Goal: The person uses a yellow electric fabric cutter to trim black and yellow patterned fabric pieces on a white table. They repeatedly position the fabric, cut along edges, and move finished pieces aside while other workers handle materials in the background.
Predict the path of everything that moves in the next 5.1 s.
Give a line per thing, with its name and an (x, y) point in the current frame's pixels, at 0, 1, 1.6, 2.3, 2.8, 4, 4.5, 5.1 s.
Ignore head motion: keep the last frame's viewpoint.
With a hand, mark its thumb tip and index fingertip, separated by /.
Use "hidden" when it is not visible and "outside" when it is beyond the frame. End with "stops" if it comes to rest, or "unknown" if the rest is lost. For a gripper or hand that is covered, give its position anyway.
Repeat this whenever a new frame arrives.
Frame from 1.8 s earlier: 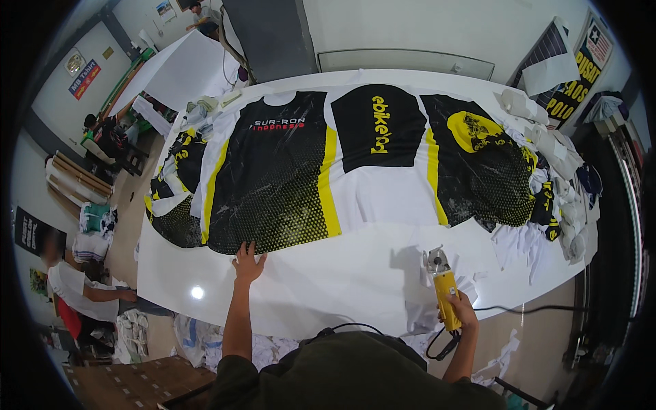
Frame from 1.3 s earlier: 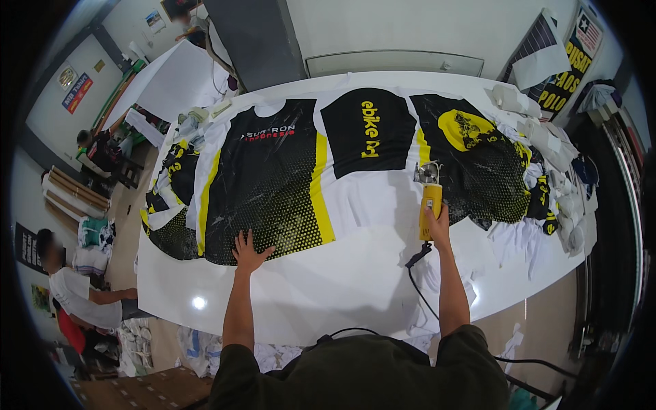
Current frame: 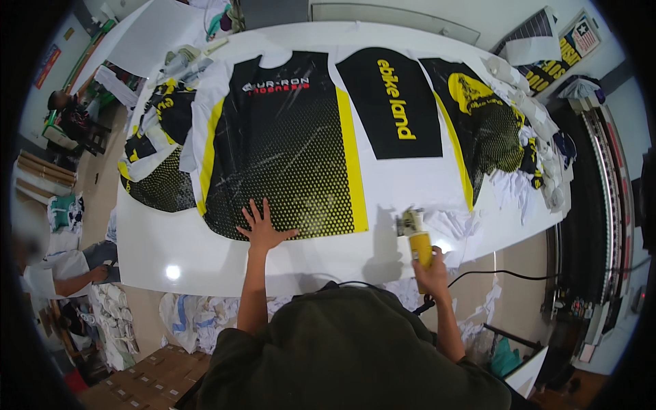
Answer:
yellow electric fabric cutter: (419, 246) (383, 240) (375, 188) (367, 137) (361, 107) (346, 71) (340, 50) (419, 124)
black and yellow Sur-Ron jersey front panel: (282, 149) (282, 149) (282, 149) (282, 149) (282, 149) (282, 149) (282, 149) (267, 168)
left hand: (297, 236)/(262, 201) (297, 240)/(264, 202) (298, 241)/(265, 203) (299, 242)/(263, 205) (298, 245)/(263, 206) (299, 248)/(262, 213) (295, 250)/(260, 220) (308, 224)/(278, 196)
right hand: (415, 262)/(430, 249) (376, 258)/(392, 249) (372, 204)/(387, 196) (364, 154)/(379, 146) (359, 122)/(373, 115) (345, 82)/(359, 74) (337, 59)/(352, 53) (414, 136)/(427, 129)

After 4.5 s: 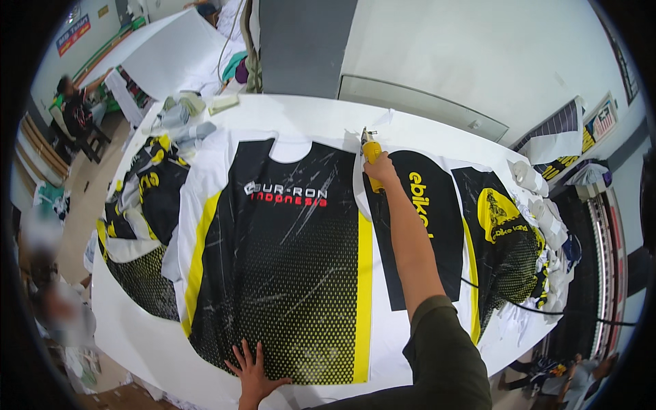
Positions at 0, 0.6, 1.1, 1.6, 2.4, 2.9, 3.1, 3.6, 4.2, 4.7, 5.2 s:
yellow electric fabric cutter: (372, 152) (446, 272) (375, 378) (360, 355) (351, 333) (363, 307) (369, 297) (386, 271) (397, 322) (360, 403) (372, 400)
black and yellow Sur-Ron jersey front panel: (282, 261) (265, 281) (260, 300) (257, 300) (261, 303) (261, 303) (261, 303) (261, 303) (234, 320) (226, 323) (217, 333)
black and yellow ebike land sleeve and back fabric piece: (461, 228) (476, 253) (476, 272) stops
left hand: (289, 384)/(253, 346) (306, 361)/(276, 329) (277, 387)/(253, 345) (277, 386)/(256, 344) (281, 389)/(260, 348) unknown
right hand: (366, 164)/(384, 158) (438, 288)/(452, 277) (373, 393)/(389, 376) (357, 371)/(374, 358) (342, 349)/(362, 342) (350, 320)/(373, 317) (356, 309)/(379, 306) (371, 281)/(398, 279) (387, 338)/(409, 327) outside/(373, 405) outside/(384, 402)

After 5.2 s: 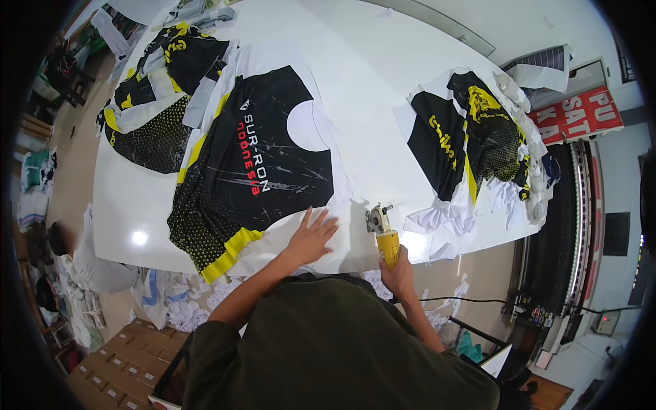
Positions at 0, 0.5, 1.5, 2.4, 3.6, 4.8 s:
yellow electric fabric cutter: (387, 244) (372, 252) (354, 221) (348, 149) (352, 172) (338, 120)
black and yellow Sur-Ron jersey front panel: (236, 174) (236, 174) (236, 174) (236, 174) (243, 192) (239, 190)
left hand: (326, 248)/(330, 225) (305, 221)/(298, 197) (299, 215)/(284, 180) (300, 217)/(285, 180) (292, 262)/(278, 216) (292, 264)/(279, 218)
right hand: (382, 261)/(399, 247) (369, 270)/(387, 252) (348, 238)/(365, 228) (344, 166)/(361, 157) (351, 191)/(366, 179) (337, 136)/(352, 125)

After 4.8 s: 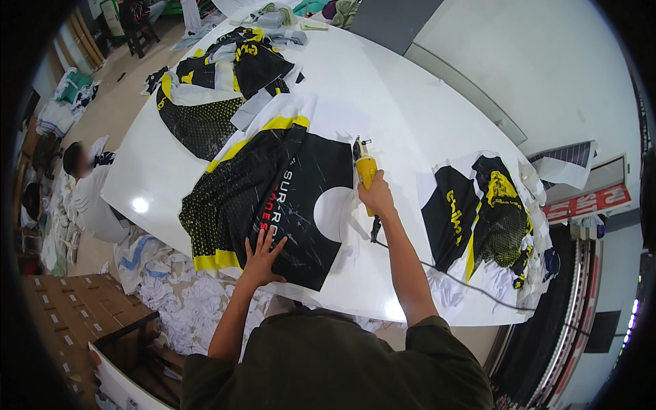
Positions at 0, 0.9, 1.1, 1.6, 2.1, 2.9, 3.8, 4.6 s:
yellow electric fabric cutter: (366, 169) (407, 154) (430, 203) (441, 254) (444, 253) (454, 254) (469, 257) (425, 201)
black and yellow Sur-Ron jersey front panel: (259, 200) (251, 214) (253, 212) (258, 211) (258, 211) (258, 211) (423, 242) (374, 136)
white fabric offcut strip: (366, 123) (366, 123) (366, 123) (368, 215) (404, 255) (407, 306) hidden hidden
left hand: (283, 284)/(286, 239) (303, 231)/(292, 214) (304, 216)/(298, 209) (370, 283)/(366, 273) (394, 278)/(391, 261) (309, 207)/(297, 203) (430, 229)/(433, 214) (316, 179)/(297, 157)
right hand: (361, 184)/(377, 178) (400, 163)/(411, 164) (425, 211)/(432, 209) (437, 262)/(440, 260) (441, 262)/(442, 260) (450, 262)/(452, 261) (464, 263)/(466, 261) (425, 206)/(422, 204)

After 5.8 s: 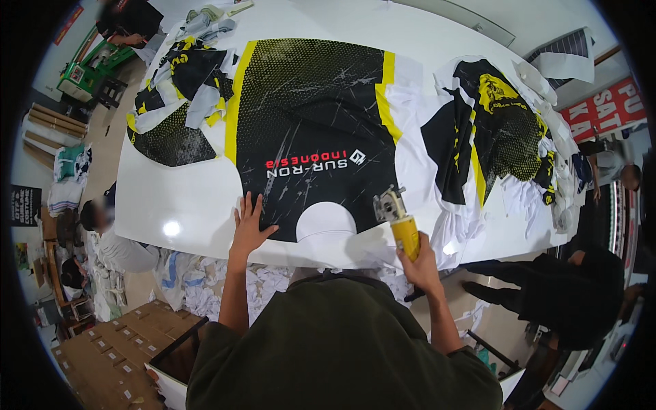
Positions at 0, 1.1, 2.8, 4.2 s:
yellow electric fabric cutter: (404, 232) (374, 257) (367, 215) (365, 243)
right hand: (402, 251)/(416, 233) (367, 273)/(384, 264) (373, 232)/(381, 211) (365, 261)/(379, 244)

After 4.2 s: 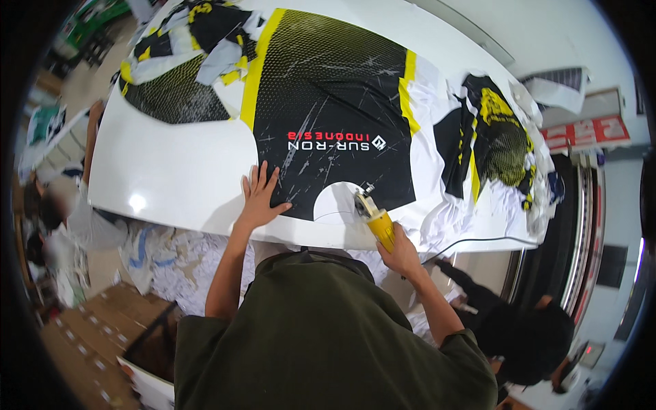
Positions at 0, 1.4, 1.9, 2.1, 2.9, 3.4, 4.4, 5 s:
yellow electric fabric cutter: (380, 225) (328, 251) (326, 237) (327, 231) (337, 218) (342, 215) (379, 275) (400, 229)
left hand: (288, 207)/(276, 170) (281, 212)/(293, 169) (283, 213)/(295, 170) unknown
right hand: (380, 244)/(393, 228) (319, 268)/(342, 257) (313, 251)/(336, 246) (311, 244)/(333, 244) (321, 224)/(339, 232) (326, 221)/(345, 230) (377, 274)/(383, 275) (398, 230)/(398, 230)

